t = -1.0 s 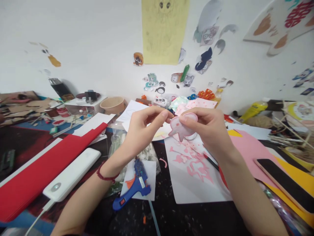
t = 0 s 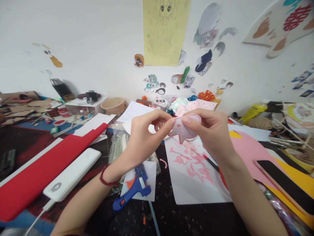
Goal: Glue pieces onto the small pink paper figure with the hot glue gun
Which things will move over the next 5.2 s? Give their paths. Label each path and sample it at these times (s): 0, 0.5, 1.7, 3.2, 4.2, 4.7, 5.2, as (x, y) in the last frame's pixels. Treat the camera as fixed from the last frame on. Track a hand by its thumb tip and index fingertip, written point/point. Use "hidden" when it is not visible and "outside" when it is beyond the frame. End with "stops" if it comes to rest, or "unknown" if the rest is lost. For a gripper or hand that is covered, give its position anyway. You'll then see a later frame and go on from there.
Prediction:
small pink paper figure: (185, 128) (185, 130) (184, 131) (177, 131) (176, 129) (175, 130) (175, 132)

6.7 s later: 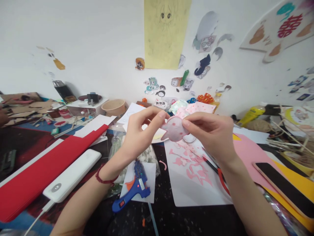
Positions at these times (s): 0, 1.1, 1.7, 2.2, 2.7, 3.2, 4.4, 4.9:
left hand: (166, 112)/(169, 122) (168, 119)/(167, 124) (169, 119)/(168, 124) (172, 121)/(171, 125) (170, 120)/(168, 127) (170, 121)/(169, 128) (169, 123)/(174, 122) (171, 127)/(178, 129)
right hand: (182, 122)/(182, 125) (180, 126)/(181, 125) (181, 125)/(182, 126) (180, 126)/(180, 127) (177, 128)/(178, 127) (178, 127)/(180, 131) (182, 125)/(182, 128) (184, 123)/(183, 127)

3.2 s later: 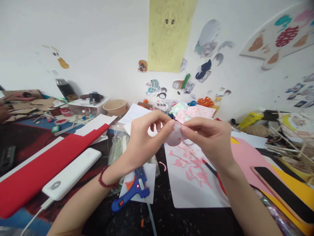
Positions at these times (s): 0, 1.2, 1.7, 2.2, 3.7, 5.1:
small pink paper figure: (175, 134) (178, 132) (180, 127) (182, 126) (154, 153) (152, 161)
blue hot glue gun: (135, 187) (135, 187) (135, 187) (135, 187) (136, 187) (110, 187)
left hand: (173, 122)/(172, 129) (172, 123)/(177, 123) (174, 128)/(181, 130) (178, 131)/(178, 135) (131, 197)/(129, 181) (105, 203)/(109, 189)
right hand: (180, 128)/(182, 132) (184, 127)/(185, 129) (187, 125)/(186, 128) (189, 126)/(188, 128) (158, 150)/(159, 150) (156, 155)/(159, 160)

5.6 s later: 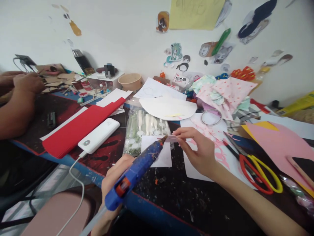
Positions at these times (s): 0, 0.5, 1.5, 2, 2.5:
small pink paper figure: (171, 138) (168, 143) stops
blue hot glue gun: (134, 162) (141, 179) stops

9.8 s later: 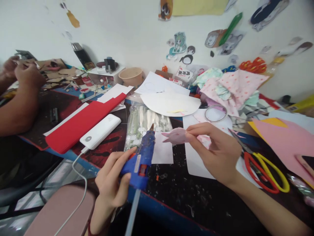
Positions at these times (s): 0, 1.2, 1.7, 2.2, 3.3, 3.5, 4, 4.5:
small pink paper figure: (177, 136) (192, 113) (206, 116) (303, 93) hidden hidden outside outside
blue hot glue gun: (141, 161) (152, 127) (164, 128) stops
small white paper square: (160, 148) (152, 118) (159, 112) stops
left hand: (131, 170)/(134, 151) (150, 136)/(145, 125) (177, 107)/(178, 98) (312, 76)/(296, 83) unknown
right hand: (188, 135)/(187, 138) (203, 108)/(203, 112) (218, 108)/(220, 112) unknown

